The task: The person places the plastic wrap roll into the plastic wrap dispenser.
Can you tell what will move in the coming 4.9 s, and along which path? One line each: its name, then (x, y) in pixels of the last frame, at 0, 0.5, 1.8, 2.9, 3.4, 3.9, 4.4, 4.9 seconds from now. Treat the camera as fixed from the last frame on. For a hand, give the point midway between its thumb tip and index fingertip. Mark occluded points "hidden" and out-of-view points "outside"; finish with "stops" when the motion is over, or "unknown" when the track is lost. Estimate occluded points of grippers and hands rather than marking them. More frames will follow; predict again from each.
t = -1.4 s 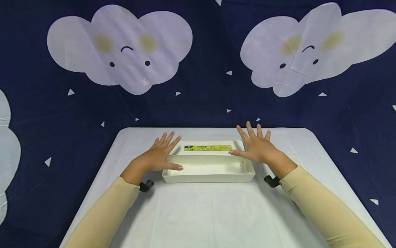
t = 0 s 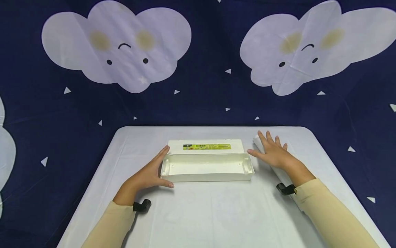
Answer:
clear plastic wrap roll: (276, 165) (276, 165) (276, 165) (279, 167) (279, 167) (279, 166) (280, 162) (276, 156)
right hand: (255, 140) (265, 144) (276, 161) (279, 167) (279, 167) (280, 166) (281, 162) (276, 155)

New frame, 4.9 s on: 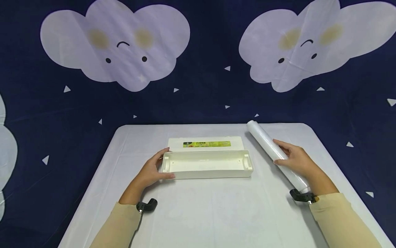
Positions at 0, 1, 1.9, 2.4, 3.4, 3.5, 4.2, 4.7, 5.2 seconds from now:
clear plastic wrap roll: (276, 153) (262, 144) (251, 141) (246, 141) (235, 143) (234, 144) (228, 146) (225, 149) (220, 152)
right hand: (275, 151) (261, 142) (249, 139) (243, 139) (234, 142) (233, 143) (228, 146) (224, 148) (221, 152)

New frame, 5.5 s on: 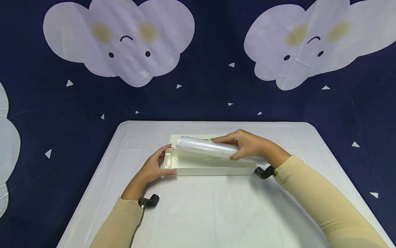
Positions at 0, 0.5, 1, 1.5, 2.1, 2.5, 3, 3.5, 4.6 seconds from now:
clear plastic wrap roll: (222, 150) (217, 153) (213, 157) (212, 158) (210, 159) stops
right hand: (223, 151) (219, 153) (215, 157) (214, 158) (210, 159) stops

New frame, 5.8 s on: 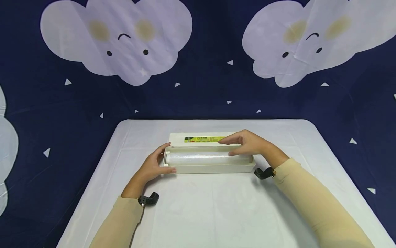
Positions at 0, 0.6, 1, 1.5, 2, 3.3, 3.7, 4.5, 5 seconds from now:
left hand: (174, 157) (174, 157) (174, 157) (174, 157) (174, 157) (173, 138) (178, 140) (180, 141) (177, 138)
right hand: (225, 149) (239, 151) (247, 153) (251, 157) stops

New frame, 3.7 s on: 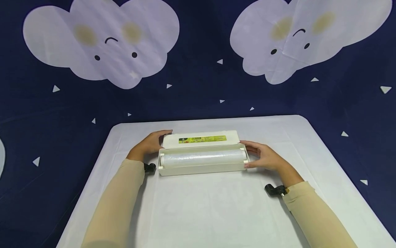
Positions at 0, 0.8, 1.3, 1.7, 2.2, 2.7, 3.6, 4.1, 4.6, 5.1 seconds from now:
white dispenser lid with yellow-green label: (202, 139) (201, 139) (200, 136) (199, 134) (196, 129) (195, 129) (196, 130) (198, 132) (201, 136) (200, 138)
left hand: (172, 141) (174, 142) (171, 139) (170, 137) (167, 136) (165, 135) (163, 136) (162, 138) (163, 141) (162, 144)

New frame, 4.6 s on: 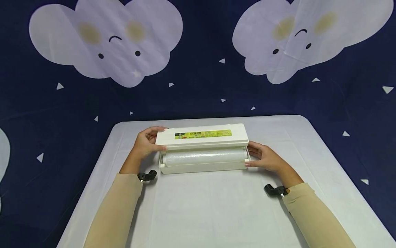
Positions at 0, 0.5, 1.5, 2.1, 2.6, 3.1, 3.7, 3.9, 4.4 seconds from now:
white dispenser lid with yellow-green label: (202, 135) (202, 137) (205, 141) (205, 146) (205, 152) stops
left hand: (165, 140) (164, 142) (166, 145) (166, 151) (168, 156) (168, 157) (169, 158) (170, 156) (170, 155)
right hand: (245, 154) (246, 150) (241, 141) (240, 146) (241, 151) stops

